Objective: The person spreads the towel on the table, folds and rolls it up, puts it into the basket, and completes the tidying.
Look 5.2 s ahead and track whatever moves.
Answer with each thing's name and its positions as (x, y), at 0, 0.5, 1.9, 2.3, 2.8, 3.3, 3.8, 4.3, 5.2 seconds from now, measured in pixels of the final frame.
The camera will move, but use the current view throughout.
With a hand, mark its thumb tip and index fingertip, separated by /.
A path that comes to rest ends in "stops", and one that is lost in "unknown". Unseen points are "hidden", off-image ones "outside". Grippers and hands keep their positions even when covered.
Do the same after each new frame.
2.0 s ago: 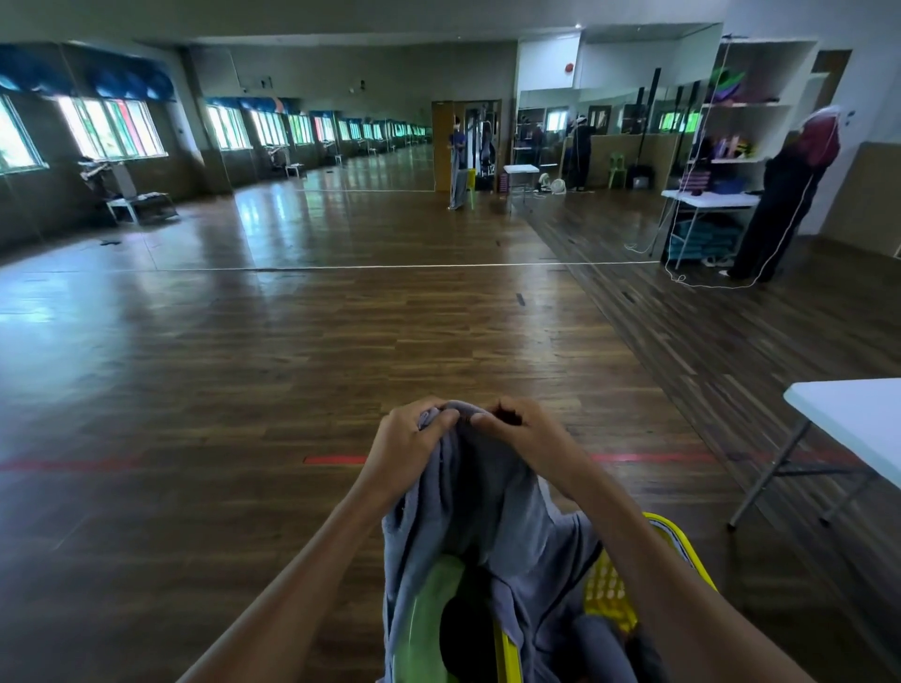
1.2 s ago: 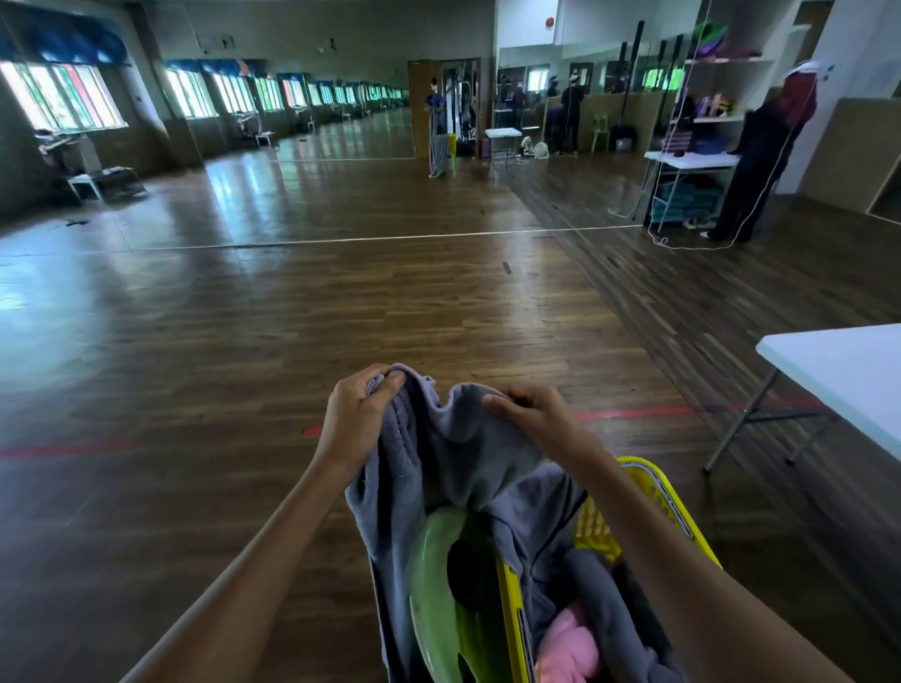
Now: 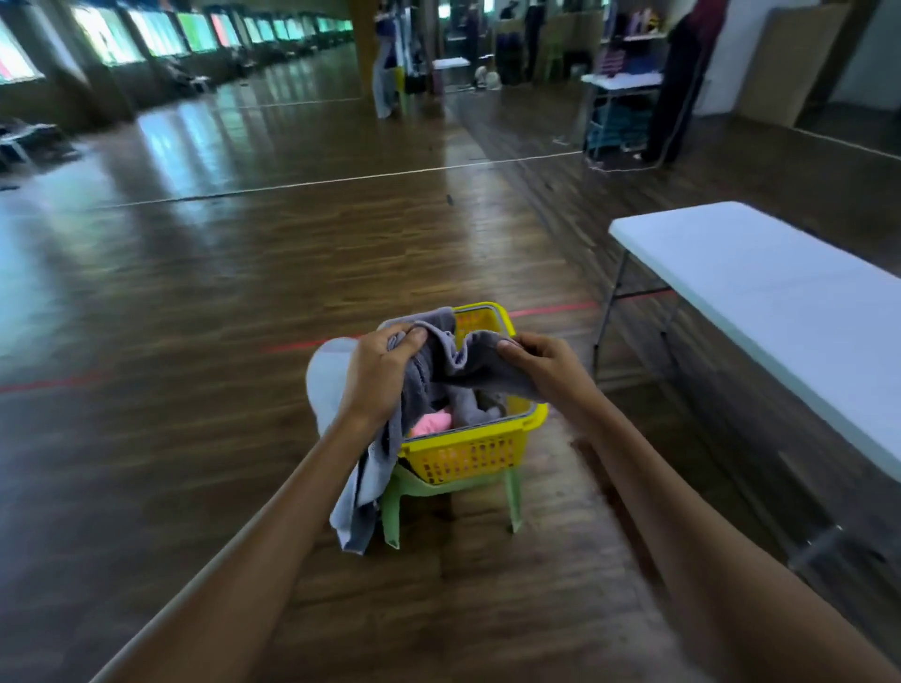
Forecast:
gray bath towel: (391, 415) (485, 357) (642, 176) (617, 155) (602, 156) (621, 160) (630, 124) (661, 150) (721, 178)
left hand: (423, 331)/(436, 347) (687, 251)/(663, 278) (683, 90)/(677, 101) (645, 83)/(642, 93) (632, 76)/(631, 80) (648, 57)/(650, 62) (611, 77)/(609, 86) (598, 166)/(597, 162) (693, 238)/(687, 238)
right hand: (495, 341)/(508, 368) (732, 278)/(738, 292) (693, 101)/(691, 114) (657, 93)/(654, 104) (650, 84)/(649, 90) (675, 70)/(674, 76) (714, 69)/(708, 71) (747, 134)/(745, 135) (836, 242)/(837, 245)

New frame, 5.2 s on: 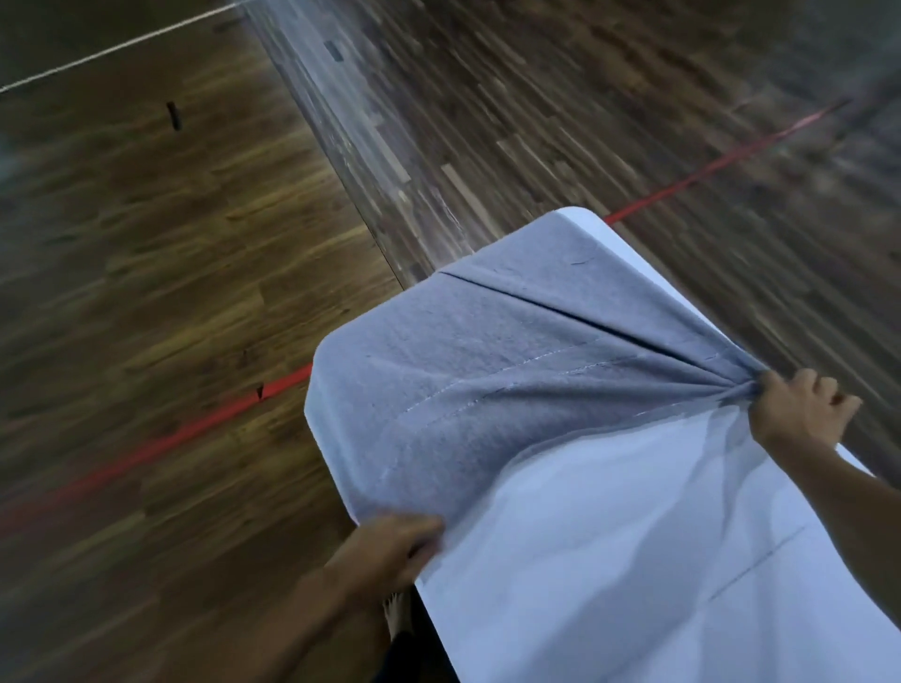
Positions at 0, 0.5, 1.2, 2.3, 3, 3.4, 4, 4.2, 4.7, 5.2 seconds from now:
gray bath towel: (486, 345) (490, 360) (489, 342) (661, 597) (695, 671) (674, 653) (674, 653) (674, 653) (674, 653) (669, 615)
left hand: (441, 542)/(427, 550) (467, 478)/(460, 464) (495, 494)/(460, 447) outside outside outside outside outside outside outside
right hand: (778, 410)/(777, 401) (680, 350)/(733, 358) (617, 375)/(660, 341) outside outside outside outside outside outside outside

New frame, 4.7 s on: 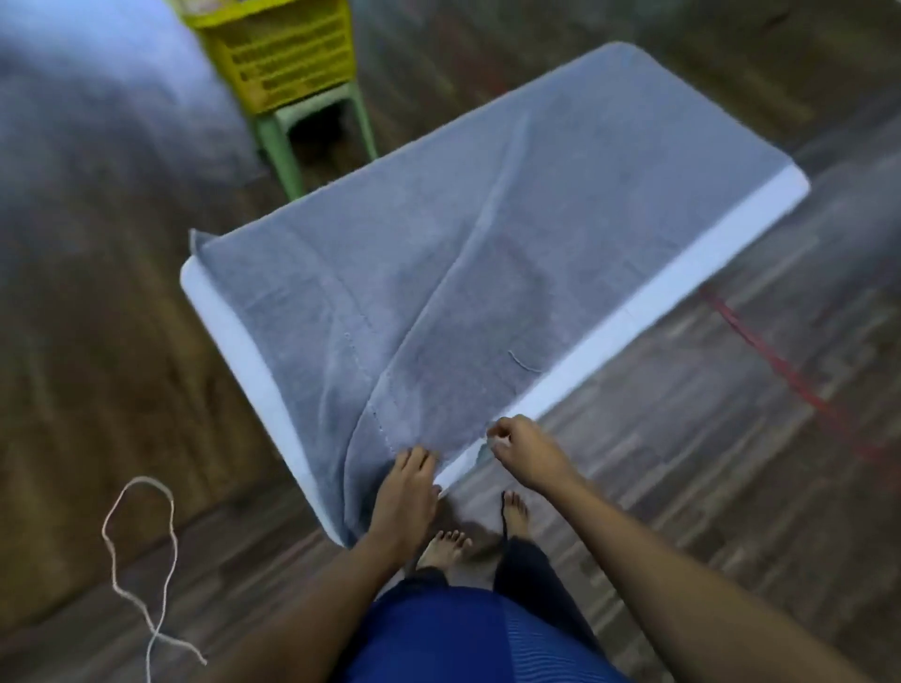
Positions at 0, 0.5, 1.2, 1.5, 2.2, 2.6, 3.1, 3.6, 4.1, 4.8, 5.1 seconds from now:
gray bath towel: (486, 253) (509, 237) (516, 231) (524, 230) (512, 248) (497, 243) (510, 248) (493, 261) (532, 239) (542, 238) (394, 277)
left hand: (434, 500)/(436, 463) (444, 509)/(446, 479) (458, 528)/(464, 508) (458, 523)/(467, 506) (613, 372)/(616, 366) (654, 326)/(646, 303) (682, 338)/(679, 335) (736, 254)/(732, 256) (776, 243)/(769, 215) (801, 214)/(788, 208) (751, 216)/(744, 221)
right hand: (499, 445)/(488, 438) (580, 372)/(552, 347) (591, 380)/(568, 361) (596, 369)/(587, 369) (685, 301)/(668, 294) (704, 249)/(685, 247) (744, 292)/(739, 285) (789, 227)/(776, 216) (815, 184)/(788, 174) (832, 190)/(819, 189) (768, 193)/(762, 195)

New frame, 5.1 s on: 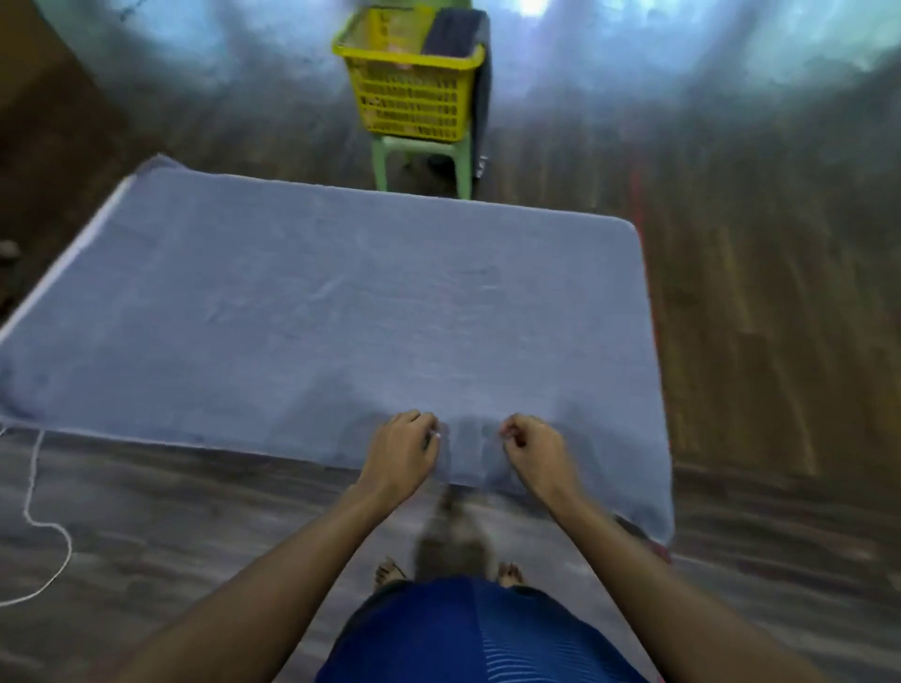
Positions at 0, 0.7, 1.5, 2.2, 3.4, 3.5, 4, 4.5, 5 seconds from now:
gray bath towel: (373, 317) (373, 317) (373, 317) (373, 317) (189, 231) (189, 227) (199, 225) (191, 219) (195, 226)
left hand: (433, 435)/(430, 436) outside outside outside (127, 193)/(130, 199) (128, 191)/(132, 199) (119, 185)/(141, 196) (105, 181)/(124, 192) (130, 189)/(135, 192)
right hand: (510, 440)/(501, 437) (25, 441)/(8, 453) outside outside outside outside outside outside outside

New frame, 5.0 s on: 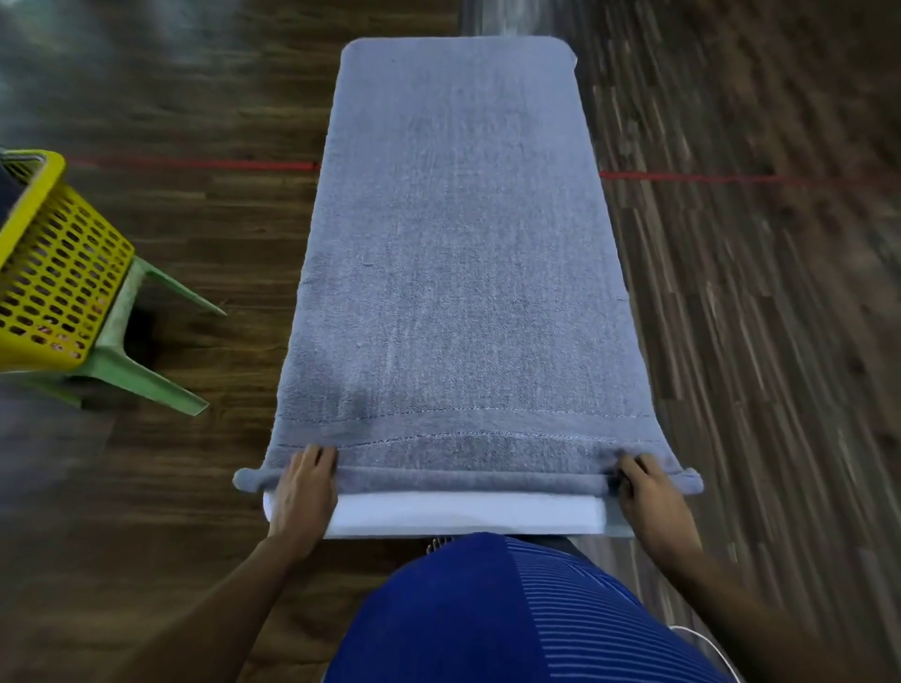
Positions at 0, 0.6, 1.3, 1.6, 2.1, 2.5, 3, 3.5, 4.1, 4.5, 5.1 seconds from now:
gray bath towel: (462, 232) (460, 240) (457, 237) (460, 234) (458, 239) (459, 243) (460, 248) (457, 247) (456, 249) (457, 256) (454, 263)
left hand: (321, 484)/(329, 469) (334, 471)/(333, 483) (335, 477)/(335, 479) (326, 461)/(329, 448) (340, 462)/(341, 471) (339, 484)/(344, 464) (342, 455)/(339, 460) (339, 475)/(344, 465) (332, 484)/(339, 453) (332, 449)/(332, 441) (340, 434)/(339, 433)
right hand: (630, 493)/(621, 485) (622, 477)/(616, 477) (616, 479)/(605, 470) (619, 462)/(608, 449) (605, 469)/(597, 463) (610, 494)/(598, 467) (602, 458)/(607, 446) (597, 467)/(588, 451) (591, 477)/(583, 457) (603, 456)/(599, 438) (600, 447)/(601, 427)

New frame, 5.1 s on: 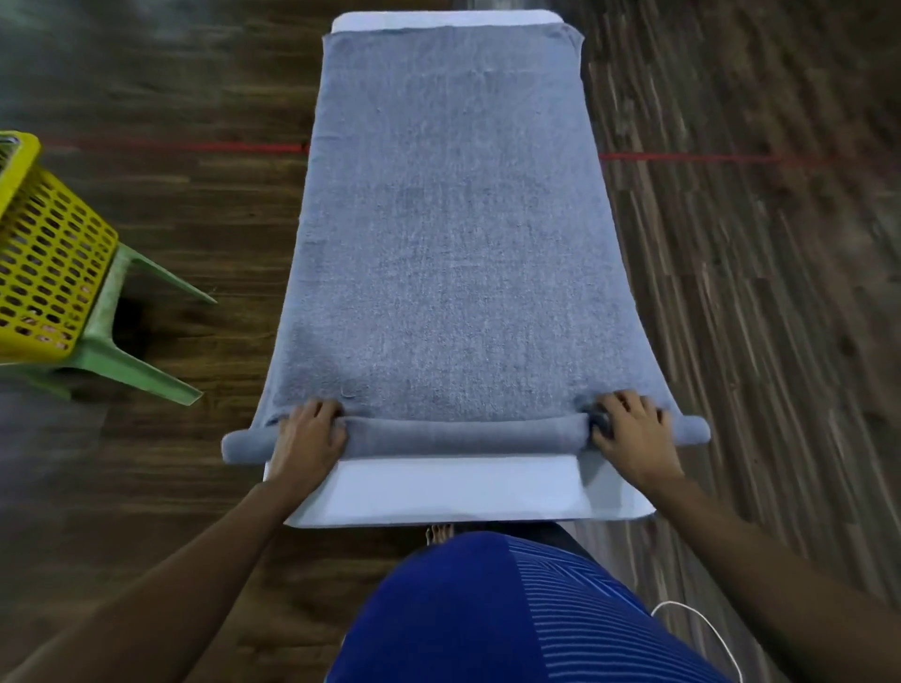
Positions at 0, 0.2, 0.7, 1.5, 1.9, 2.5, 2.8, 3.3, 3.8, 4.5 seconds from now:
gray bath towel: (453, 246) (454, 247) (453, 253) (455, 264) (455, 266) (458, 279) (459, 283) (458, 283) (456, 288) (459, 311)
left hand: (339, 423)/(338, 422) (360, 446)/(358, 427) (355, 420)/(354, 415) (361, 419)/(359, 414) (365, 420)/(369, 421) (365, 432)/(368, 436) (381, 428)/(373, 404) (353, 396)/(353, 381) (373, 412)/(371, 413) (371, 408)/(366, 414)
right hand: (601, 431)/(602, 412) (575, 455)/(568, 427) (575, 424)/(572, 407) (568, 427)/(562, 412) (559, 427)/(554, 408) (551, 439)/(544, 417) (536, 416)/(546, 398) (565, 392)/(560, 371) (556, 405)/(550, 399) (545, 416)/(544, 395)

